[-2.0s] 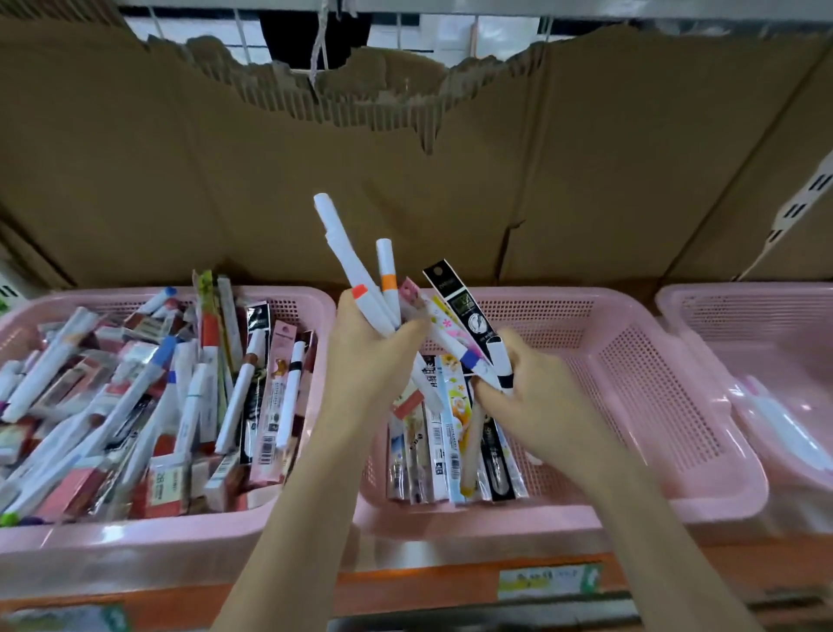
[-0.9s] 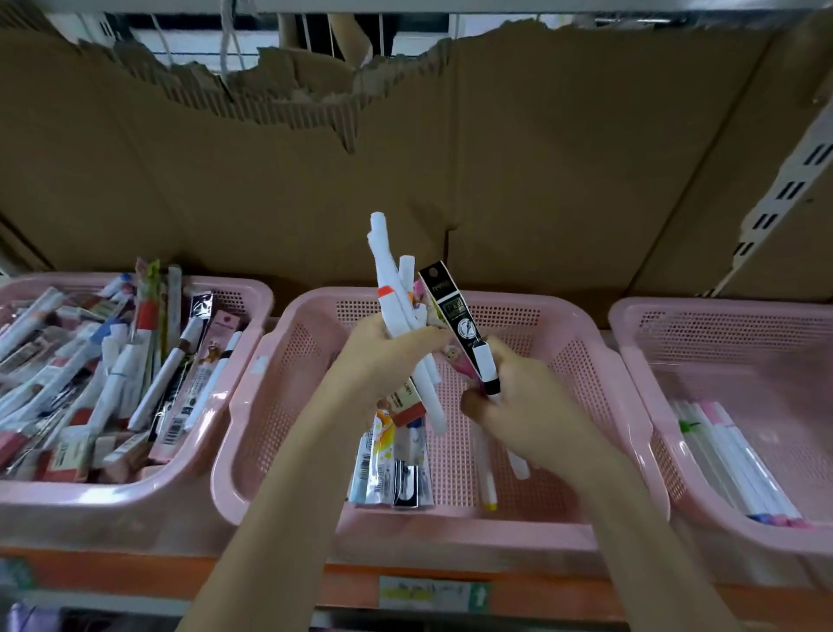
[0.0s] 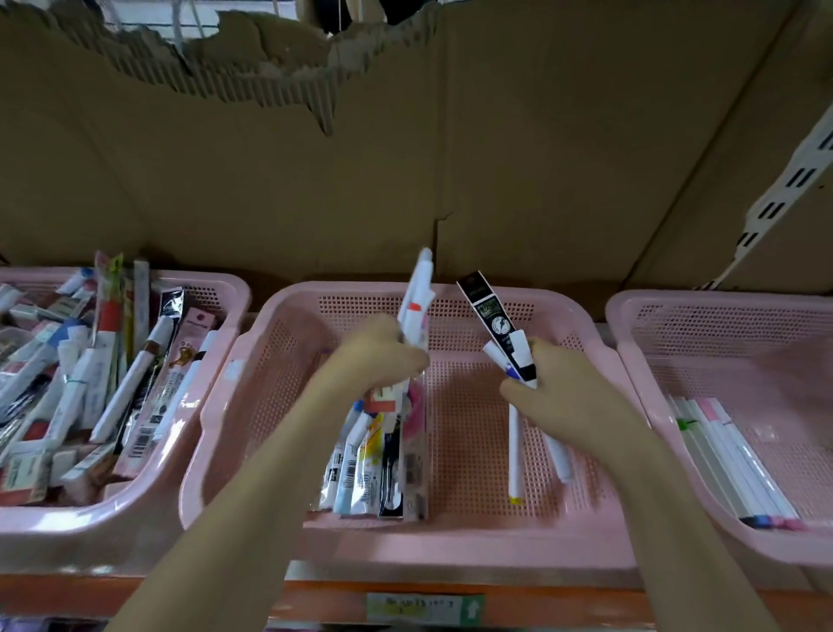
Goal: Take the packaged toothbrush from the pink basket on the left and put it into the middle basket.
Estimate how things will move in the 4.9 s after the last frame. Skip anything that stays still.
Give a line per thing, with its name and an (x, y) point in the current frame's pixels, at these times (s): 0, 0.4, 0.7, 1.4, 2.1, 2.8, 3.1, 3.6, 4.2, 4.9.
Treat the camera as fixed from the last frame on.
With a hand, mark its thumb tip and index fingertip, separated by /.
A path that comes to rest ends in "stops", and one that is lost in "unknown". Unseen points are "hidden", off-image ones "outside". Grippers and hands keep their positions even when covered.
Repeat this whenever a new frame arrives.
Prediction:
black packaged toothbrush: (495, 321) (487, 330) (487, 333) (426, 329) (453, 444) (453, 437) stops
bunch of white markers with red and orange bands: (414, 313) (425, 334) (423, 336) (333, 234) (451, 345) (439, 333) (591, 311) (753, 344) (717, 358) (737, 367)
white marker with yellow end: (514, 446) (500, 450) (499, 450) (516, 467) (508, 450) (492, 396) (702, 374) (827, 445) (776, 463) (776, 463)
white marker with purple band: (508, 369) (504, 377) (504, 380) (510, 394) (521, 378) (531, 339) (738, 311) (809, 369) (809, 404) (780, 461)
white marker with teal band: hidden hidden hidden hidden hidden (552, 345) (793, 331) outside outside outside
white marker with black band: (538, 397) (532, 400) (533, 404) (531, 411) (541, 403) (538, 372) (822, 351) outside outside outside
red-sleeved eraser: (385, 397) (376, 379) (368, 364) (348, 324) (402, 422) (403, 447) (577, 429) (752, 453) (713, 456) (736, 465)
left hand: (423, 360)/(412, 359) (413, 375)/(408, 373) (412, 377)/(403, 371) (374, 255)/(371, 256) (446, 389)/(431, 382) (466, 372)/(445, 372) (620, 337)/(613, 348) (787, 368)/(771, 351) (745, 386)/(729, 373) (769, 394)/(740, 372)
right hand: (499, 378)/(504, 372) (493, 384)/(496, 376) (497, 387)/(496, 376) (500, 402)/(499, 388) (510, 384)/(520, 388) (503, 339)/(532, 327) (695, 308)/(711, 309) (770, 383)/(805, 369) (761, 376)/(788, 397) (765, 375)/(806, 397)

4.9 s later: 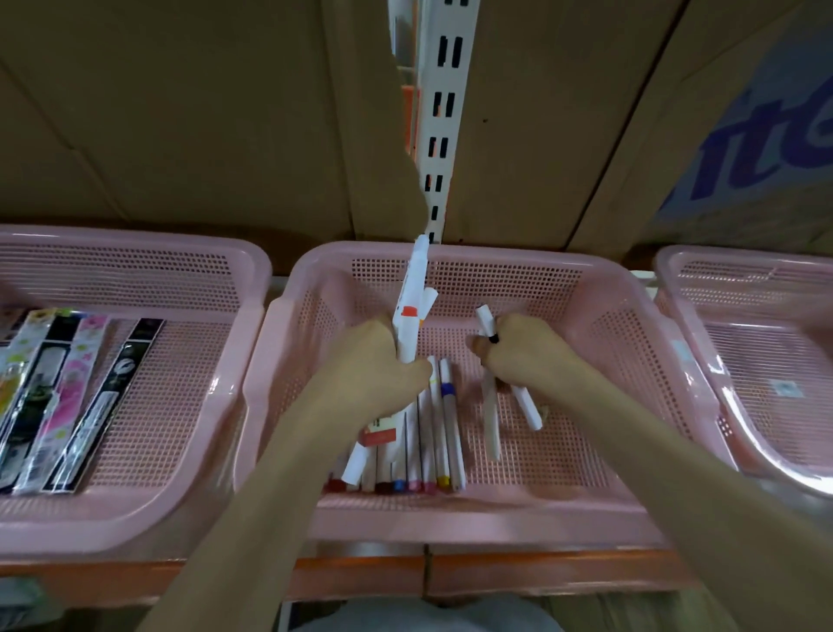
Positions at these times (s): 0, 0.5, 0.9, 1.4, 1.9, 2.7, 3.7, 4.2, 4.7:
bunch of white markers with red and orange bands: (409, 326) (408, 328) (430, 336) (446, 346) (421, 349) (417, 348) (444, 340) (437, 340) (398, 314)
white marker with teal band: (491, 410) (472, 429) stops
white marker with black band: (509, 367) (496, 393) (489, 418) stops
white marker with light blue band: hidden hidden hidden hidden (428, 306) (412, 306) (510, 347) (514, 392) (537, 439)
red-sleeved eraser: (380, 430) (381, 433) (381, 436) (380, 439) (380, 442) (381, 443) (414, 421) (429, 418) (423, 384)
left hand: (427, 356)/(419, 332) (426, 357)/(414, 342) (428, 375)/(417, 354) (439, 389)/(434, 355) (429, 370)/(421, 381) (427, 369)/(415, 377) (462, 345)/(454, 370) (462, 344)/(446, 363) (417, 300)/(418, 322)
right hand: (474, 335)/(495, 359) (461, 354)/(487, 324) (484, 300)/(471, 316) (493, 246)/(476, 274) (494, 353)/(470, 345) (459, 359)/(466, 336) (498, 276)/(516, 312) (491, 410)/(483, 388) (453, 384)/(470, 398)

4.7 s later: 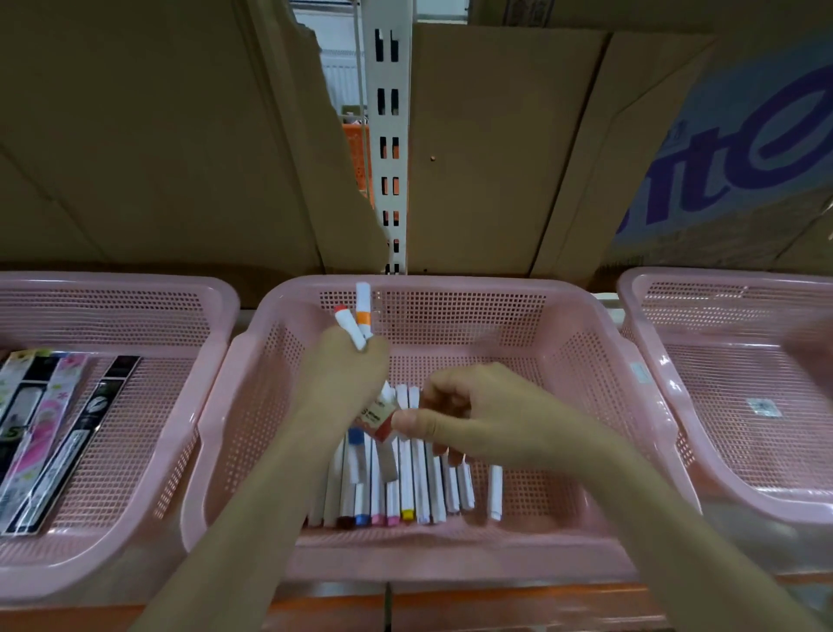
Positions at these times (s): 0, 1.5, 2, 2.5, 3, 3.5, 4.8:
bunch of white markers with red and orange bands: (358, 345) (285, 348) (447, 384) (488, 420) (471, 363) (444, 369) (490, 448)
white marker with navy band: hidden (386, 335) (563, 368) (573, 391) (546, 465) (547, 471) hidden
red-sleeved eraser: (377, 416) hidden hidden hidden hidden hidden (727, 354)
left hand: (376, 332)/(378, 353) (311, 301)/(310, 349) (481, 343)/(432, 384) (499, 406)/(468, 419) (499, 336)/(465, 335) (463, 330)/(437, 364) (526, 404)/(513, 402)
right hand: (392, 417)/(424, 428) (383, 367)/(380, 388) (571, 349)/(540, 358) (542, 365)/(564, 391) (530, 408)/(524, 390) (495, 388)/(499, 380) (706, 357)/(687, 312)

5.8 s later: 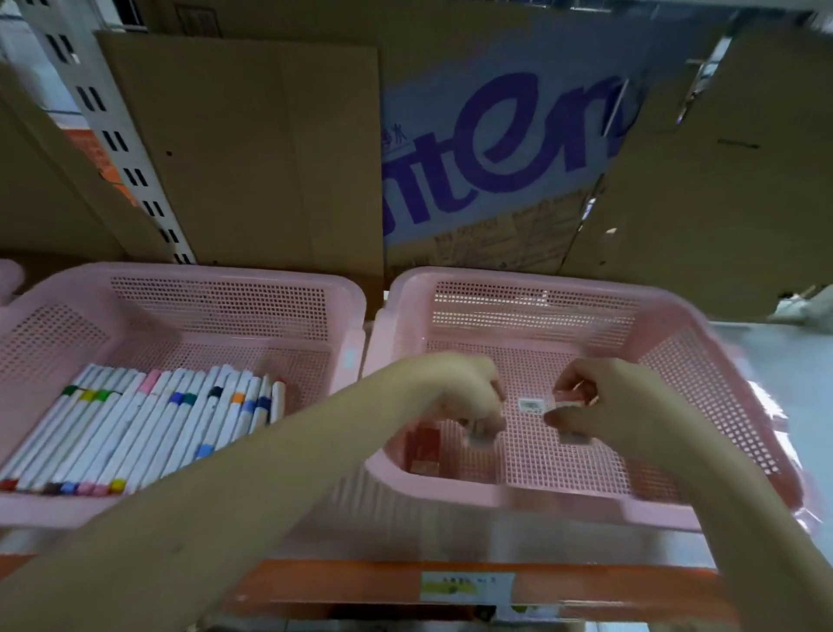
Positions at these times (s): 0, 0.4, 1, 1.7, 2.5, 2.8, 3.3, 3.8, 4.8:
red-sleeved eraser: (573, 417) (540, 434) (489, 459) hidden hidden hidden hidden hidden hidden
small red-sleeved eraser: (480, 430) (458, 461) (449, 459) hidden hidden hidden hidden hidden hidden
left hand: (505, 423)/(506, 402) (477, 449)/(489, 441) (447, 412)/(464, 391) (113, 398)/(107, 399) outside outside outside outside outside
right hand: (539, 415)/(555, 403) (520, 434)/(526, 423) (505, 445)/(487, 428) (309, 401)/(320, 377) outside outside outside outside outside

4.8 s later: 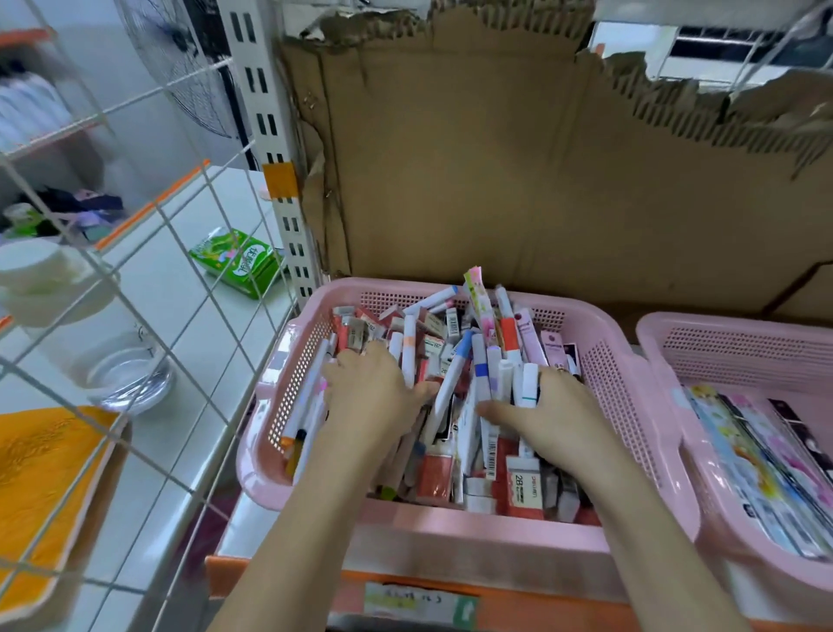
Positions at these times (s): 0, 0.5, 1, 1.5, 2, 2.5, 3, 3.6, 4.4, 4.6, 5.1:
green packaged toothbrush: (479, 306) (484, 308) (509, 295) (495, 300) (536, 283) (475, 330) (545, 314) (704, 294) outside outside (827, 430)
pale blue packaged toothbrush: hidden hidden hidden (507, 287) (551, 272) (524, 269) (500, 266) (712, 196) outside outside outside
black packaged toothbrush with barcode: hidden hidden hidden hidden hidden hidden hidden (810, 463) outside outside outside
white markers with peach band: (409, 352) (409, 353) (413, 356) (432, 352) (413, 336) (437, 343) (398, 327) (531, 308) outside (807, 350) (808, 339)
white markers with red cap and teal ring: (523, 378) (533, 377) (543, 373) (536, 363) (576, 369) (522, 364) (576, 358) (762, 348) outside outside outside
pink cartoon packaged toothbrush: hidden (484, 298) (493, 308) (486, 314) (524, 303) (477, 347) (517, 318) (531, 348) (550, 392) stops
left hand: (433, 380)/(374, 362) (436, 383)/(382, 379) (437, 379)/(377, 355) (449, 373)/(376, 361) (412, 357)/(413, 355) (463, 360)/(439, 348) (416, 341)/(415, 355) (566, 335)/(558, 349) outside (830, 341)/outside outside/(811, 370)
right hand: (475, 400)/(489, 396) (493, 402)/(497, 401) (504, 380)/(511, 379) (494, 378)/(510, 349) (542, 352)/(553, 361) (499, 382)/(517, 377) (535, 349)/(543, 361) (698, 328)/(710, 341) outside outside outside

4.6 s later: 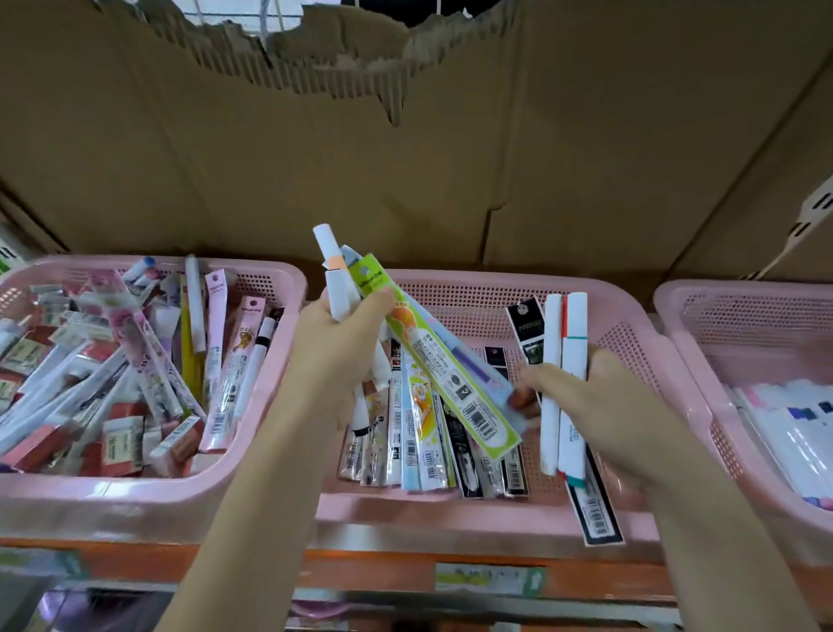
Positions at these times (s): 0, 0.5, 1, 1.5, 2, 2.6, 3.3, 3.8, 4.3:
green packaged toothbrush: (436, 356) (433, 373) (496, 369) (476, 367) (483, 355) (554, 359) (528, 420) (534, 406) (534, 406)
pale blue packaged toothbrush: (456, 349) (413, 377) (474, 367) (455, 371) (462, 360) (475, 411) (463, 433) (465, 422) (465, 422)
black packaged toothbrush with barcode: (565, 424) (583, 350) (587, 375) (519, 418) (516, 426) stops
white markers with peach band: (342, 297) (389, 287) (453, 288) (422, 290) (421, 278) (466, 321) (471, 349) (471, 316) (802, 301)
white markers with red cap and teal ring: (565, 384) (594, 318) (594, 341) (547, 384) (567, 329) (596, 353) (547, 392) (602, 367) outside
left hand: (388, 287)/(382, 311) (416, 289)/(403, 317) (481, 299)/(468, 323) (455, 298)/(443, 320) (458, 287)/(451, 310) (490, 335)/(474, 338) (483, 370)/(463, 384) (496, 325)/(468, 349) outside/(795, 359)
right hand: (510, 370)/(521, 400) (555, 308)/(557, 309) (552, 319)/(560, 340) (498, 379)/(532, 381) (515, 318)/(532, 324) (544, 341)/(557, 363) (531, 401)/(534, 413) (551, 326)/(578, 345) outside

